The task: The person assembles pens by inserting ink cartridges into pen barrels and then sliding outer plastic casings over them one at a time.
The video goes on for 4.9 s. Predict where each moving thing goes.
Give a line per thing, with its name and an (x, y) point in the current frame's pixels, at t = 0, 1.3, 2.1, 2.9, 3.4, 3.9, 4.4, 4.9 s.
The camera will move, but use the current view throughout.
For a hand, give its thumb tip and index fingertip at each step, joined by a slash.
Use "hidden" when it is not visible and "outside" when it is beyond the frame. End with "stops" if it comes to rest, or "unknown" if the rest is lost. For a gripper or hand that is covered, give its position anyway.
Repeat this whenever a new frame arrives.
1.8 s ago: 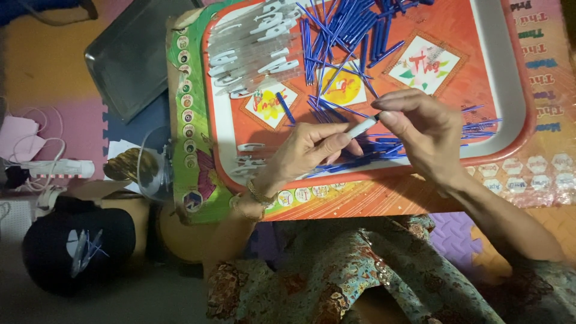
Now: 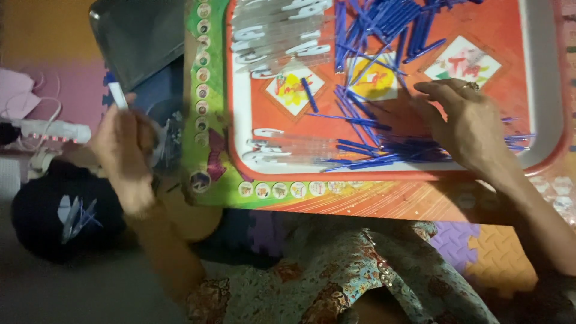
thin blue ink refill: hidden (531, 57) (566, 71) (547, 55) (528, 56) (502, 75) (494, 84) (463, 86)
left hand: (137, 109)/(148, 108) (255, 67)/(256, 46) (457, 58)/(468, 64) (480, 77)/(492, 67) (469, 77)/(475, 61) (449, 68)/(462, 55) (447, 75)/(460, 66) (450, 80)/(469, 55)
right hand: (415, 102)/(418, 85) (511, 68)/(512, 75) (541, 83)/(544, 89) (530, 80)/(522, 80) (498, 71)/(487, 82) (508, 92)/(505, 76) (509, 98)/(498, 84) (470, 100)/(461, 81)

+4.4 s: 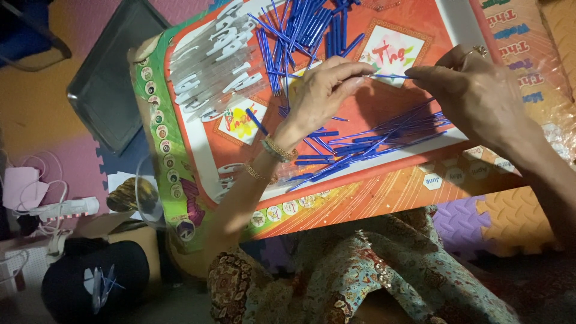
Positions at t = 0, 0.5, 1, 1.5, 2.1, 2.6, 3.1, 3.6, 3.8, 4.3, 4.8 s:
clear pen barrel with white clip: hidden hidden hidden hidden (245, 93) (251, 93) (255, 95) (255, 90) (258, 91) (259, 93) (270, 94)
thin blue ink refill: (407, 77) (372, 93) (374, 84) (364, 88) (315, 103) (317, 96) (315, 88) (321, 83) (318, 89) (318, 87) (301, 89)
left hand: (360, 82)/(369, 70) (355, 93)/(359, 68) (222, 102)/(221, 92) (225, 105)/(235, 99) (227, 93)/(229, 81) (234, 93)/(235, 80) (237, 97)/(235, 84) (237, 95)/(234, 78) (243, 94)/(239, 81) (244, 96)/(244, 85) (250, 98)/(253, 90)
right hand: (427, 85)/(413, 75) (389, 99)/(371, 86) (393, 94)/(377, 83) (386, 99)/(366, 85) (355, 97)/(321, 97) (357, 88)/(320, 85) (357, 84)/(322, 78) (367, 81)/(328, 75) (354, 85)/(321, 77) (317, 87)/(315, 74) (301, 119)/(272, 66)

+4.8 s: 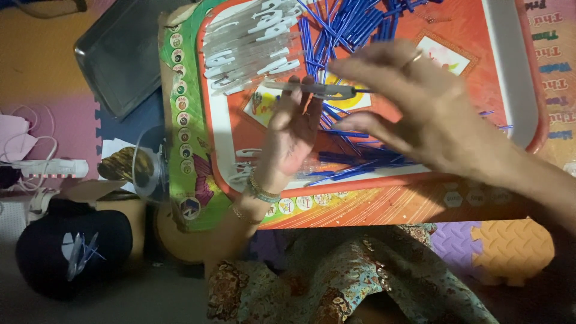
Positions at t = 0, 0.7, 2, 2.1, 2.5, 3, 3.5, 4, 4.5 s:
clear pen barrel with white clip: (313, 90) (344, 88) (319, 123) (323, 125) (306, 120) (308, 119) (301, 121) (313, 120) (319, 126)
blue plastic pen casing: hidden hidden (355, 127) (352, 114) (342, 106) (350, 99) (356, 114) (354, 106) (356, 112)
left hand: (294, 90)/(296, 83) (334, 125)/(318, 100) (343, 133)/(343, 110) (346, 139)/(341, 117) (334, 127)/(333, 111) (334, 123)/(332, 101) (328, 121)/(330, 108) (325, 124)/(332, 105) (334, 132)/(337, 111)
right hand: (356, 121)/(343, 62) (340, 94)/(351, 74) (350, 113)/(353, 101) (345, 114)/(351, 108) (359, 109)/(356, 85) (346, 101)/(335, 95) (348, 128)/(340, 107) (371, 105)/(371, 91) (362, 113)/(357, 97)

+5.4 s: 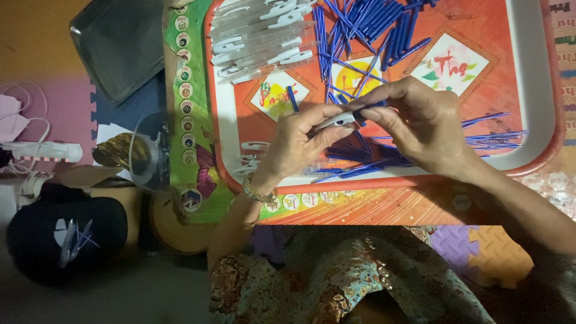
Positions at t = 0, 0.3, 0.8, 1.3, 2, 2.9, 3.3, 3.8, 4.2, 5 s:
clear pen barrel with white clip: (329, 123) (334, 122) (335, 123) (332, 117) (91, 113) hidden hidden hidden hidden hidden
thin blue ink refill: hidden hidden hidden hidden hidden hidden hidden (497, 120) outside (542, 78)
blue plastic pen casing: (360, 115) (360, 107) (362, 113) (361, 101) hidden hidden hidden hidden hidden hidden
left hand: (346, 134)/(349, 111) (346, 131)/(350, 105) (348, 135)/(355, 117) (346, 127)/(351, 104) (105, 137)/(112, 117) (129, 95)/(107, 74) (394, 16)/outside (461, 11)/(472, 5) (460, 59)/(478, 47) (458, 85)/(472, 67)
right hand: (367, 114)/(368, 96) (363, 122)/(366, 96) (366, 111)/(361, 106) (363, 116)/(365, 94) (437, 71)/(427, 56) (330, 155)/(334, 113) (345, 151)/(355, 129) (499, 106)/(493, 85) (575, 69)/(562, 63) (494, 79)/(491, 74)

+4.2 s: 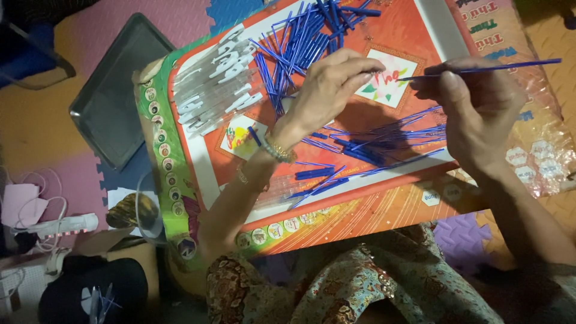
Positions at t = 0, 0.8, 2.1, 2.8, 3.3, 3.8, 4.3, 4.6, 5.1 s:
clear pen barrel with white clip: hidden hidden (239, 114) (262, 128) (272, 129) (257, 125) (270, 132) (279, 141) (281, 138)
thin blue ink refill: (481, 69) (423, 87) (376, 95) (323, 98) (323, 105) (259, 110) (277, 119) (290, 115) (309, 108)
blue plastic pen casing: hidden hidden hidden hidden hidden hidden (333, 99) (327, 92) (313, 98)
left hand: (369, 77)/(380, 64) (364, 105)/(367, 89) (251, 117)/(245, 111) (272, 131)/(264, 118) (280, 132)/(272, 119) (256, 128)/(255, 113) (268, 136)/(272, 112) (281, 142)/(291, 124) (290, 145)/(290, 121)
right hand: (446, 74)/(440, 68) (385, 97)/(385, 91) (353, 105)/(351, 104) (299, 110)/(298, 103) (294, 118)/(293, 113) (311, 134)/(305, 125) (316, 123)/(313, 108) (302, 115)/(300, 109) (304, 112)/(304, 116)

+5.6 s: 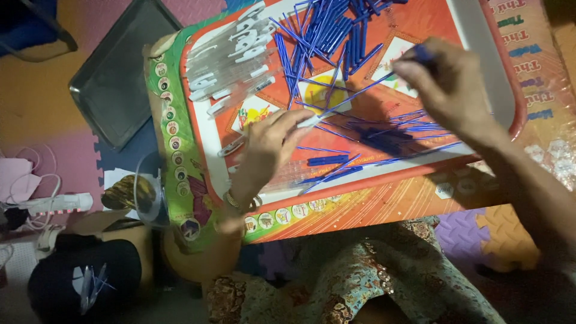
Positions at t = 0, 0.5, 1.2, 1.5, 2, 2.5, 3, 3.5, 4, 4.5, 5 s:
clear pen barrel with white clip: (301, 124) (260, 129) (289, 108) (283, 122) (304, 114) (243, 120) (242, 121) (242, 122) (253, 116) (265, 131) (263, 127)
thin blue ink refill: (358, 93) (372, 99) (370, 105) (397, 76) (394, 54) (416, 45) (414, 53) (402, 62) (383, 75) (370, 85) (356, 97)
blue plastic pen casing: (420, 55) (413, 94) (401, 97) (487, 32) hidden hidden hidden hidden (473, 31) (448, 48) (428, 63)
left hand: (312, 129)/(311, 115) (274, 124)/(284, 138) (293, 110)/(299, 93) (290, 109)/(298, 90) (310, 104)/(320, 82) (268, 111)/(274, 128) (279, 120)/(291, 144) (264, 114)/(276, 136) (268, 112)/(274, 104) (286, 132)/(285, 114) (299, 119)/(291, 110)
right hand: (395, 64)/(399, 68) (407, 84)/(403, 83) (398, 96)/(397, 90) (455, 38)/(451, 53) (458, 9)/(462, 35) (488, 19)/(485, 40) (479, 43)/(483, 56) (463, 43)/(466, 53) (440, 41)/(440, 47) (418, 55)/(420, 61) (400, 69)/(402, 78)

